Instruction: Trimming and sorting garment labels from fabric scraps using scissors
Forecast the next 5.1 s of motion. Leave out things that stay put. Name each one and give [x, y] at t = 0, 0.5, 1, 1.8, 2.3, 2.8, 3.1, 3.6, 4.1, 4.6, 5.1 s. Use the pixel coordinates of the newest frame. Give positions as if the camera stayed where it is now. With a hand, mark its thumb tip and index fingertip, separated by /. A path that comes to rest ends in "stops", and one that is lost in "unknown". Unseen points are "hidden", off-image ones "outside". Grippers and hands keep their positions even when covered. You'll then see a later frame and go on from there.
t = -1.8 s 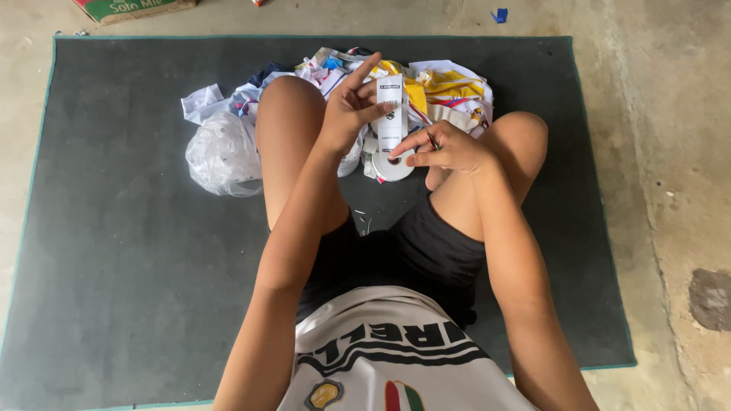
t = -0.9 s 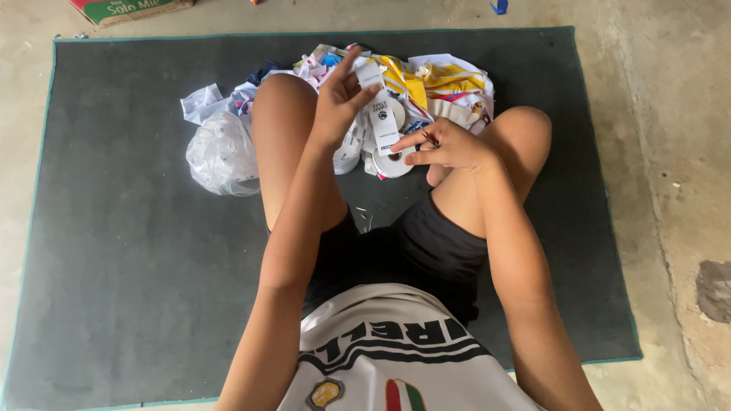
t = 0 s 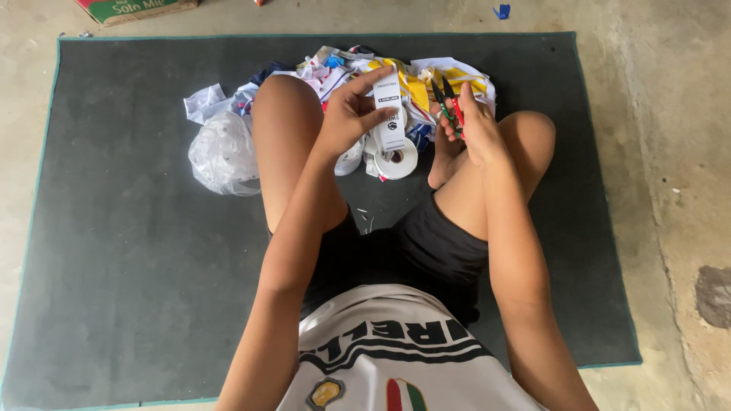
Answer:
red and green thread snips: [449, 108] [436, 105] [436, 113] [426, 116] [424, 116] [424, 117] [424, 117] [423, 115] [424, 115] [429, 116] [422, 118]
white printed label ribbon: [389, 110] [396, 114] [400, 117] [406, 121] [406, 121] [406, 121] [405, 121] [404, 121] [404, 121] [401, 117] [407, 123]
left hand: [395, 111]/[392, 72] [404, 129]/[405, 77] [411, 130]/[409, 77] [415, 135]/[415, 81] [416, 135]/[415, 81] [416, 134]/[415, 81] [416, 135]/[415, 80] [412, 135]/[412, 81] [410, 135]/[410, 82] [412, 130]/[407, 73] [415, 137]/[414, 81]
right hand: [466, 83]/[444, 108] [442, 98]/[439, 120] [453, 96]/[458, 116] [438, 100]/[442, 120] [437, 101]/[441, 120] [437, 100]/[442, 120] [438, 101]/[442, 120] [437, 102]/[441, 122] [438, 101]/[442, 121] [446, 98]/[451, 117] [436, 102]/[439, 122]

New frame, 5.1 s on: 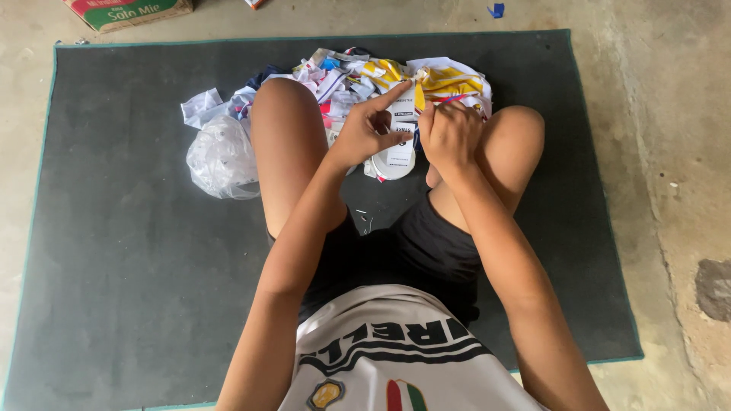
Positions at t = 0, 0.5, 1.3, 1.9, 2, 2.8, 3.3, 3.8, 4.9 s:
red and green thread snips: [417, 119] [413, 123] [411, 124] [411, 124] [411, 124] [451, 95] [458, 90] [453, 88] [414, 125]
white printed label ribbon: [402, 124] [404, 124] [403, 125] [404, 125] [404, 123] [417, 115] [425, 120] [424, 120] [391, 130]
cut white garment label: hidden hidden hidden hidden hidden [397, 165] [359, 142] [337, 148] hidden
left hand: [410, 138]/[408, 82] [413, 140]/[412, 84] [413, 140]/[413, 85] [415, 139]/[415, 80] [415, 140]/[413, 81] [411, 151]/[414, 89] [357, 126]/[356, 109] [327, 118]/[319, 125] [381, 101]/[390, 81]
right hand: [430, 102]/[434, 123] [423, 104]/[426, 124] [421, 105]/[422, 129] [420, 104]/[423, 127] [421, 104]/[423, 126] [423, 106]/[436, 103] [433, 98]/[438, 93] [430, 100]/[434, 98] [398, 147]/[405, 139]

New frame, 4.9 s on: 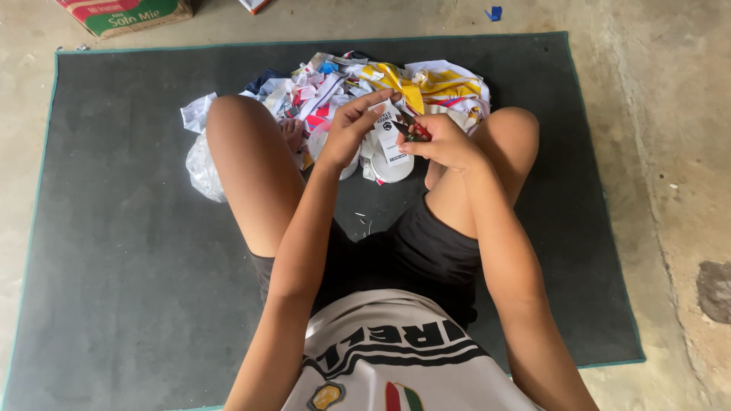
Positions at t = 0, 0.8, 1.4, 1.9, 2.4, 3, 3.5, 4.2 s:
left hand: [379, 105]/[388, 86] [402, 142]/[407, 104] stops
right hand: [397, 150]/[403, 142] [424, 104]/[428, 129] stops

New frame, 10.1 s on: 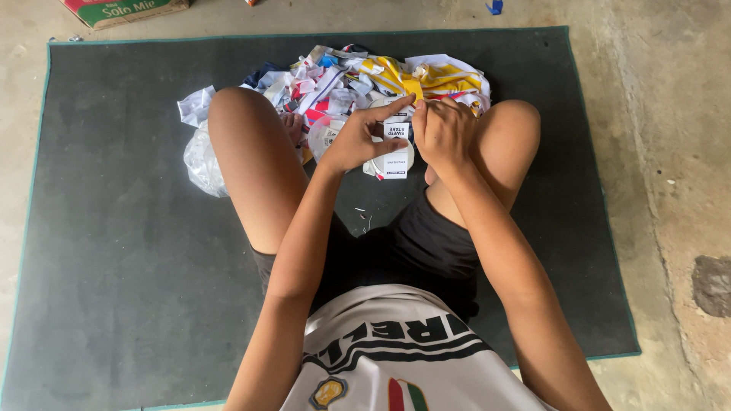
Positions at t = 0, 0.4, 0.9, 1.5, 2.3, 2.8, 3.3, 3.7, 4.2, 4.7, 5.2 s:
red and green thread snips: [410, 120] [411, 121] [410, 121] [410, 121] [435, 104] [428, 101] [471, 85] [465, 86] [452, 87] [423, 114] [432, 114]
white printed label ribbon: [395, 139] [396, 140] [396, 140] [395, 140] [391, 135] [402, 118] [426, 103] [424, 103] [418, 107] [393, 115] [380, 111]
cut white garment label: hidden hidden hidden hidden hidden [394, 155] [368, 124] [340, 136] [326, 140] hidden hidden
left hand: [406, 144]/[413, 96] [406, 145]/[413, 97] [405, 144]/[412, 97] [406, 145]/[413, 97] [402, 142]/[407, 90] [408, 147]/[415, 96] [375, 121]/[370, 93] [344, 131]/[334, 117] [411, 116]/[400, 81] [404, 108]/[401, 77] [385, 110]/[383, 82]
right hand: [421, 100]/[424, 122] [421, 101]/[424, 122] [420, 100]/[423, 120] [419, 101]/[423, 122] [449, 87]/[435, 111] [406, 110]/[416, 120] [445, 89]/[447, 93] [443, 92]/[445, 94] [429, 93]/[430, 98] [405, 129]/[414, 132] [441, 80]/[414, 124]

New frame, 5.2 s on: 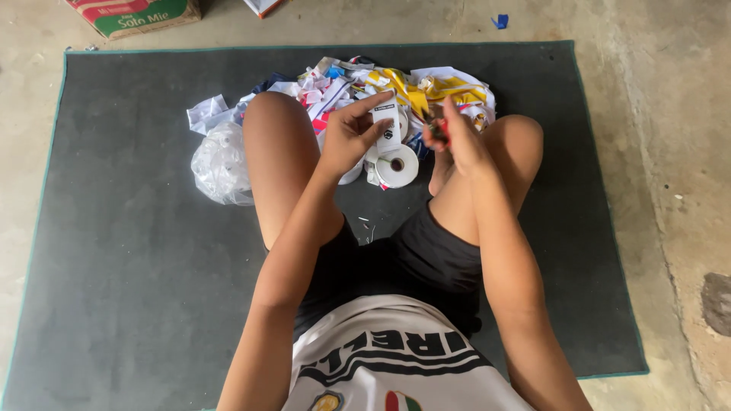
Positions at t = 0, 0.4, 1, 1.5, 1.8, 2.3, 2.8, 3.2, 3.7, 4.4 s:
red and green thread snips: [439, 127] [431, 122] [421, 123] stops
white printed label ribbon: [387, 123] [398, 133] [403, 143] stops
left hand: [391, 123]/[390, 95] [403, 140]/[404, 105] [414, 148]/[419, 117] [413, 141]/[414, 110] stops
right hand: [448, 94]/[420, 136] [446, 105]/[446, 129] [428, 103]/[431, 131] [438, 104]/[438, 132] stops

